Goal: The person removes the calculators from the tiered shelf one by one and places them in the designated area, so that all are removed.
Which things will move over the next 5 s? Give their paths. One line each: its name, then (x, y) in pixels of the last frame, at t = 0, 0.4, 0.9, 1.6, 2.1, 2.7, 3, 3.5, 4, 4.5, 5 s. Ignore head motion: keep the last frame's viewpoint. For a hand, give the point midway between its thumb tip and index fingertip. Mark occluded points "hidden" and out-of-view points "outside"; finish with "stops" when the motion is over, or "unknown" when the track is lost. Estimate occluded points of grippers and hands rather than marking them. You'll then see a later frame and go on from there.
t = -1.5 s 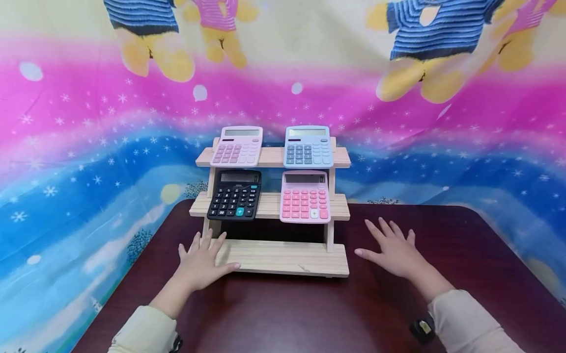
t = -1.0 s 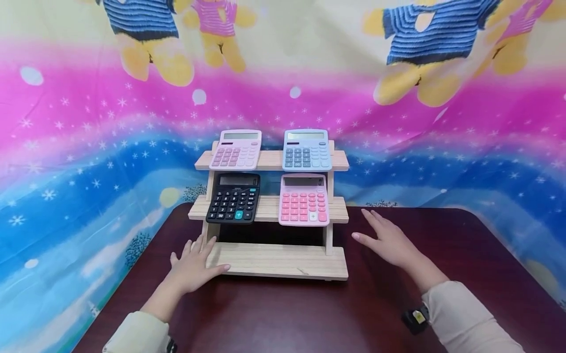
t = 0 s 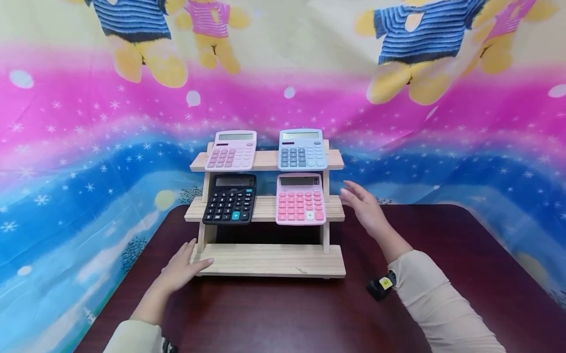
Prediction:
light blue calculator: (302, 150) (302, 150) (302, 150) (302, 150) (303, 150) (302, 150) (302, 150) (301, 147) (313, 149) (330, 155) (346, 160)
left hand: (204, 250) (201, 249) (200, 251) (194, 254) (193, 255) (190, 257) stops
right hand: (345, 185) (339, 177) (332, 169) (328, 163) (328, 160) (327, 161) (326, 161) (328, 159) (343, 162) (360, 169) (377, 175)

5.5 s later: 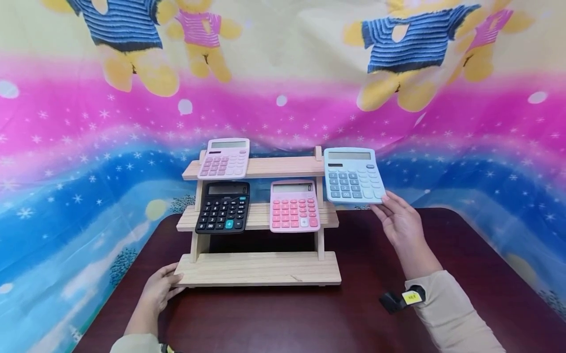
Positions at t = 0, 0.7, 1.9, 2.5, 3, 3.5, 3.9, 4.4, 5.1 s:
light blue calculator: (353, 176) (372, 195) (369, 220) (365, 228) (361, 232) (361, 236) stops
right hand: (385, 191) (406, 216) (398, 236) (392, 240) (391, 246) (390, 247) (389, 248) (390, 251) (390, 254)

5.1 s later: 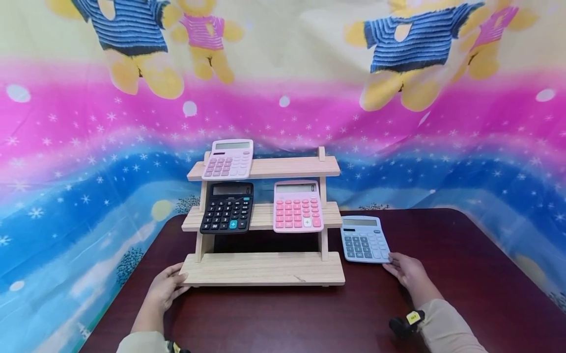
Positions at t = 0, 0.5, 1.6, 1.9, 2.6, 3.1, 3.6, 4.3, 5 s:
right hand: (395, 255) (399, 258) (372, 227) (358, 219) (335, 209) (317, 199) (302, 193) (283, 184) (265, 181)

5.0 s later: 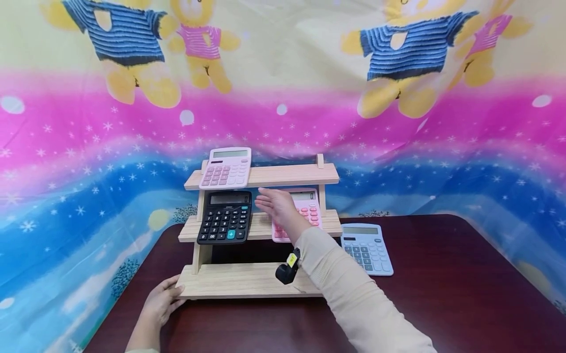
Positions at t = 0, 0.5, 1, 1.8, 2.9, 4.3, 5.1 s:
pale pink calculator with lilac keys: (226, 168) (226, 168) (227, 168) (227, 168) (245, 167) (287, 176) (328, 184)
right hand: (263, 189) (247, 184) (246, 182) (246, 183) (270, 182) (322, 195) (363, 206)

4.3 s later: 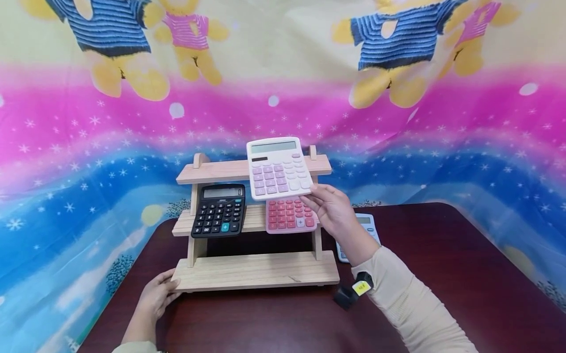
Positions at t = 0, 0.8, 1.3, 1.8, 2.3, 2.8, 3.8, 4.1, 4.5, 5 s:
pale pink calculator with lilac keys: (279, 169) (320, 175) (342, 181) (362, 187) (375, 201) (386, 214) (404, 227) (408, 229) (411, 230) (409, 234)
right hand: (314, 187) (355, 196) (378, 205) (399, 213) (414, 227) (422, 240) (433, 249) (436, 251) stops

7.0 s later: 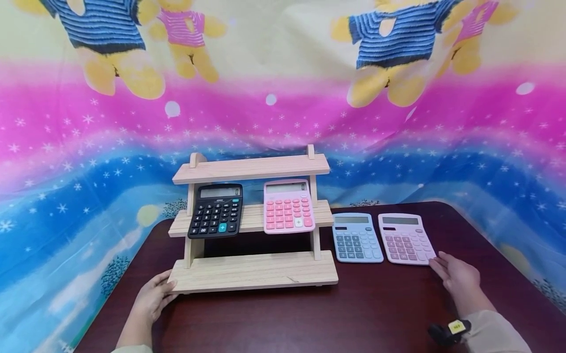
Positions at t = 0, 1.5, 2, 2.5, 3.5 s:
right hand: (442, 248) (382, 238) (363, 238) (346, 237) (319, 231)

